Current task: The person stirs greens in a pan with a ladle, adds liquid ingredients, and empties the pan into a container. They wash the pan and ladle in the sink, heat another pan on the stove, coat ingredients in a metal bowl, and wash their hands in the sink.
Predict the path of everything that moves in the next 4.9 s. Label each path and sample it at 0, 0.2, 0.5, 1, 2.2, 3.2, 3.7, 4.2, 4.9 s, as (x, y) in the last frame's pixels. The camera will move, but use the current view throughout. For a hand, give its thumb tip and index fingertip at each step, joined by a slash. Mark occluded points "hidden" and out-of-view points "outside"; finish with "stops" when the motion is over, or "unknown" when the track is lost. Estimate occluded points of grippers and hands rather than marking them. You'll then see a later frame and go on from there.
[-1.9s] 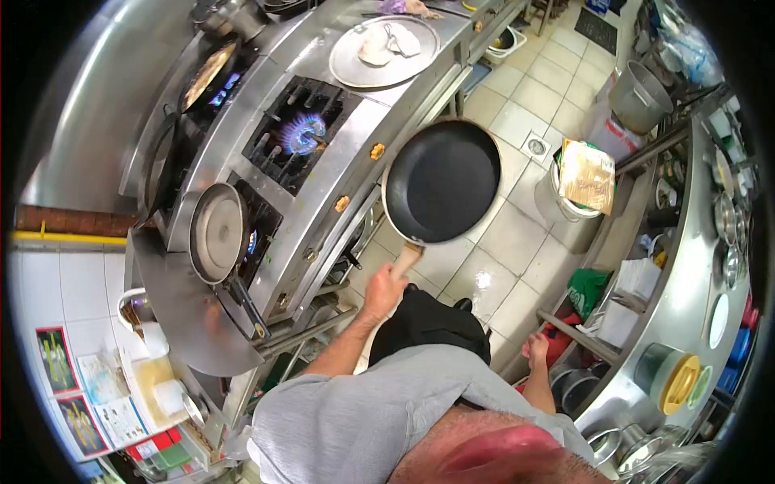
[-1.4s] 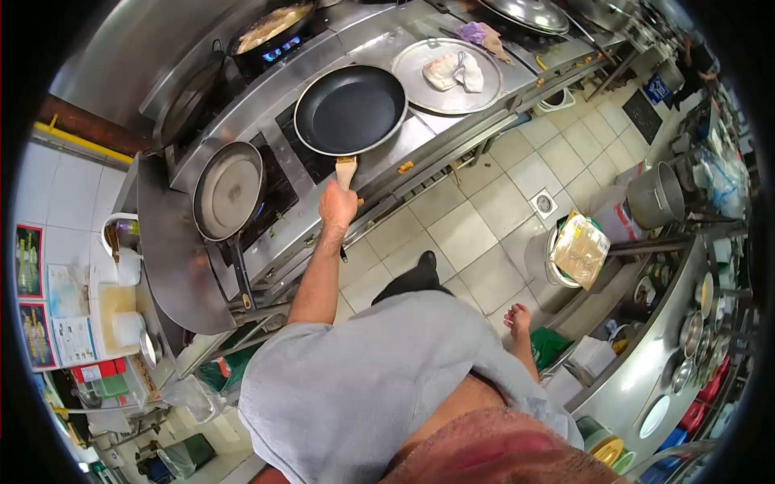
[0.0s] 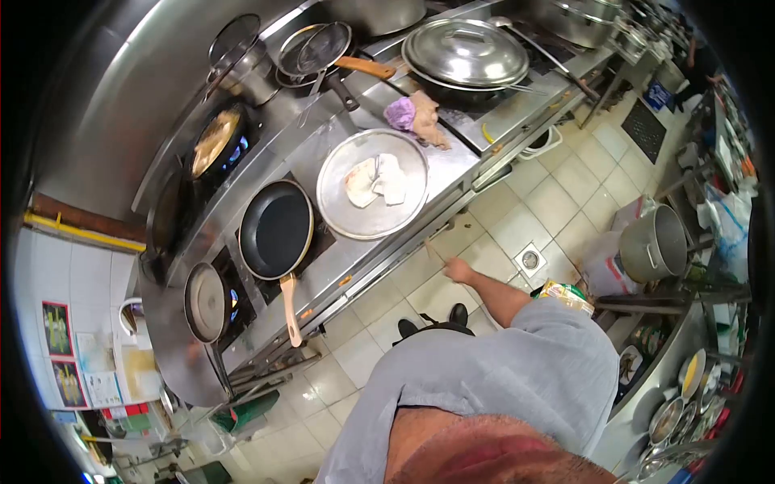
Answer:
long steel ladle with brown handle: hidden hidden hidden hidden (194, 373) (178, 381) (178, 382) (178, 379) (177, 373)
left hand: (373, 405)/(367, 404) (358, 391)/(356, 392) (335, 385)/(331, 384) (330, 462)/(332, 461) (169, 408)/(176, 405) (185, 331)/(175, 320) (186, 334)/(189, 333) (188, 331)/(187, 324) (205, 329)/(208, 328)
right hand: (446, 272)/(448, 268) (492, 302)/(495, 308) (454, 310)/(457, 315) (330, 402)/(330, 396) (186, 381)/(199, 377) (180, 390)/(183, 389) (182, 393)/(184, 392) (184, 392)/(185, 391) (181, 384)/(183, 382)

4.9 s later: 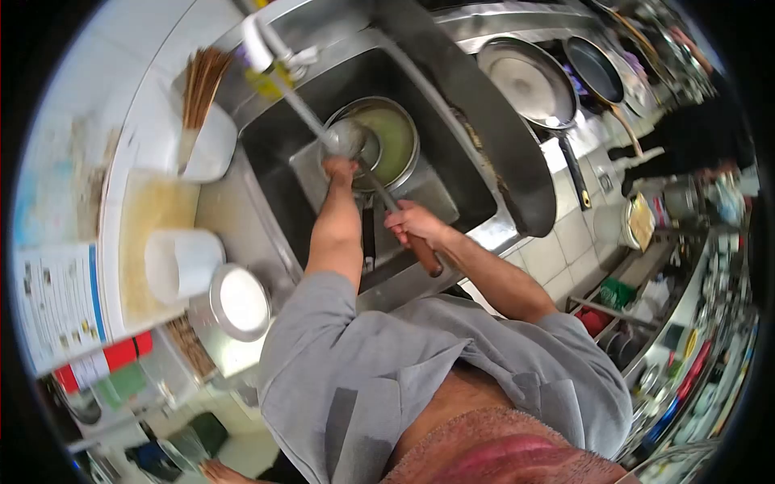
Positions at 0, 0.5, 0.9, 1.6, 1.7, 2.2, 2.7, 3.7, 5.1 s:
long steel ladle with brown handle: (380, 194) (381, 209) (379, 213) (383, 193) (384, 191) (390, 182) (391, 195) (445, 205) (635, 296)
shallow steel bowl of white powder: (240, 301) (240, 301) (240, 301) (240, 301) (240, 301) (240, 301) (240, 301) (240, 301) (529, 211)
left hand: (338, 156)/(338, 156) (358, 131)/(332, 118) (317, 137)/(301, 137) (348, 123)/(331, 113) (352, 118)/(330, 109) (338, 134)/(332, 139) (336, 137)/(334, 141) (312, 46)/(305, 59) (514, 247)/(484, 219)
right hand: (388, 220)/(392, 217) (388, 235)/(389, 227) (392, 237)/(392, 221) (406, 217)/(402, 197) (407, 218)/(405, 198) (415, 217)/(413, 198) (414, 228)/(414, 208) (463, 246)/(465, 223) (612, 333)/(618, 320)

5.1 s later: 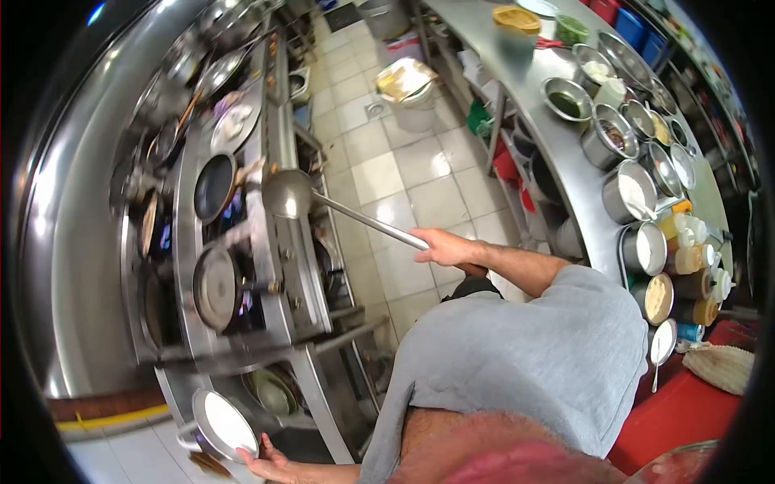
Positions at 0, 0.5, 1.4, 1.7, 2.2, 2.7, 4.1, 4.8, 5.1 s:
long steel ladle with brown handle: (369, 221) (468, 143) (439, 84) (354, 52) (237, 108) (233, 98) hidden hidden (231, 101)
shallow steel bowl of white powder: (225, 426) (342, 78) (477, 13) stops
steel bowl of pale sliced ingredients: hidden (654, 74) hidden hidden hidden hidden (671, 83) outside (335, 8)
left hand: (235, 443)/(239, 434) (326, 93)/(328, 96) (456, 8)/(451, 16) (335, 30)/(324, 28) (286, 130)/(279, 134) (300, 112)/(297, 116) (469, 41)/(467, 41) outside (348, 42)/(350, 26)
right hand: (415, 260)/(406, 242) (506, 178)/(504, 170) (455, 102)/(458, 97) (383, 57)/(375, 49) (255, 91)/(243, 95) (260, 78)/(251, 73) (680, 112)/(686, 122) outside (366, 14)/(360, 12)

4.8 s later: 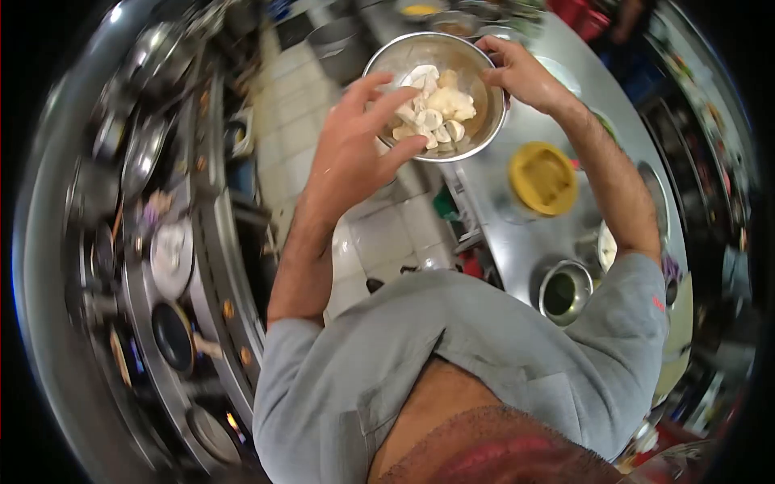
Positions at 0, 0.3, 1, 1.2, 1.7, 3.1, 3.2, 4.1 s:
long steel ladle with brown handle: hidden (159, 226) (159, 226) (159, 226) (159, 226) (113, 366) (116, 383) (125, 407)
steel bowl of pale sliced ingredients: (436, 97) (227, 224) (244, 132) (335, 60) (361, 55) hidden hidden hidden
left hand: (406, 140)/(409, 94) (282, 223)/(281, 192) (224, 214)/(211, 199) (236, 215)/(227, 208) (213, 234)/(204, 231) (202, 353)/(199, 359) (213, 369)/(212, 374) (245, 397)/(245, 401)
right hand: (485, 76)/(470, 56) (303, 165)/(295, 154) (311, 128)/(312, 114) (386, 75)/(402, 67) (257, 118)/(258, 110) (120, 343)/(121, 343) (122, 363)/(121, 362) (123, 397)/(123, 395)

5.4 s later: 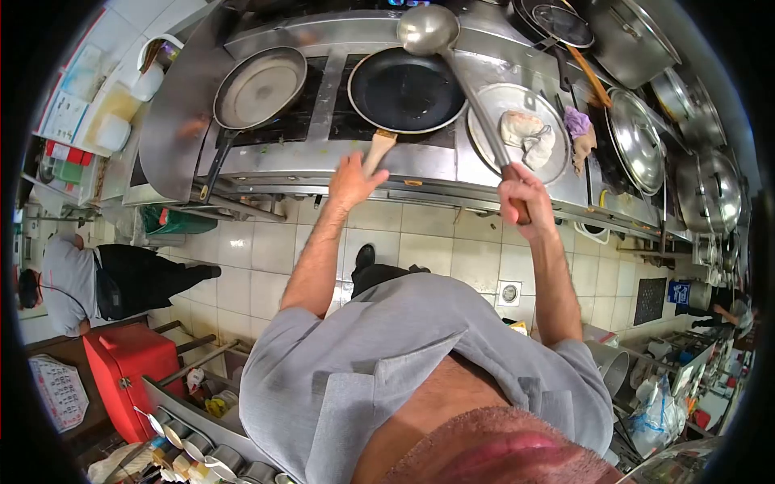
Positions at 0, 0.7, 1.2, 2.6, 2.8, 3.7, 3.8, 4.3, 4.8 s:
long steel ladle with brown handle: (476, 111) outside outside (406, 158) (411, 121) (427, 130) stops
steel bowl of pale sliced ingredients: outside outside outside outside outside outside outside (526, 475) (605, 344)
left hand: (387, 166)/(372, 155) (353, 171)/(359, 176) (303, 212)/(308, 217) (350, 171)/(353, 171) (352, 173)/(355, 173) (455, 275)/(451, 275) (473, 285)/(469, 283) (547, 330)/(546, 322) (588, 335)/(596, 327)
right hand: (504, 182)/(499, 164) (313, 15)/(317, 10) outside (409, 227)/(413, 209) (405, 198)/(414, 177) (508, 470)/(506, 460) outside/(498, 475) (512, 473)/(514, 475) (600, 366)/(611, 370)

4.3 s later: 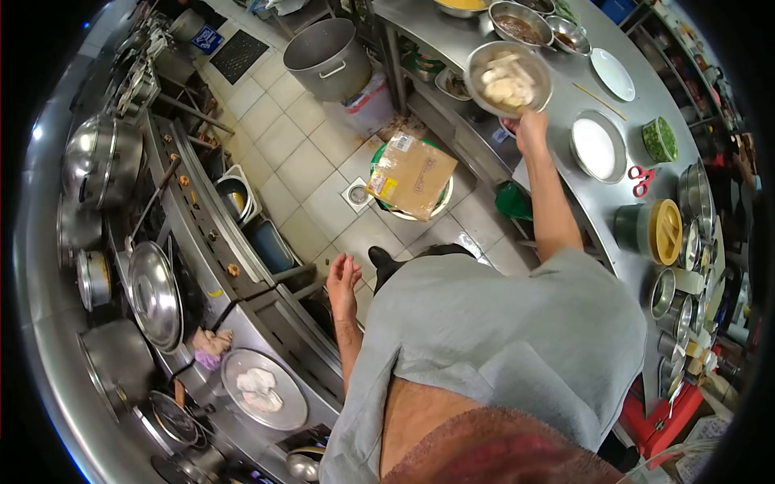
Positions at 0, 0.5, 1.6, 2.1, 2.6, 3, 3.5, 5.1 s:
steel bowl of pale sliced ingredients: (507, 80) (276, 213) (317, 405) (334, 396) (329, 403) (322, 415) (317, 464) hidden
left hand: (347, 259)/(343, 252) (303, 238)/(288, 219) (349, 396)/(322, 401) (367, 384)/(343, 396) (360, 387)/(340, 403) (353, 399)/(335, 410) (341, 450)/(328, 454) unknown
right hand: (519, 105)/(519, 94) (308, 186)/(296, 164) (301, 389)/(296, 399) (344, 400)/(335, 403) (324, 369)/(318, 383) (345, 392)/(330, 392) (336, 441)/(332, 439) unknown

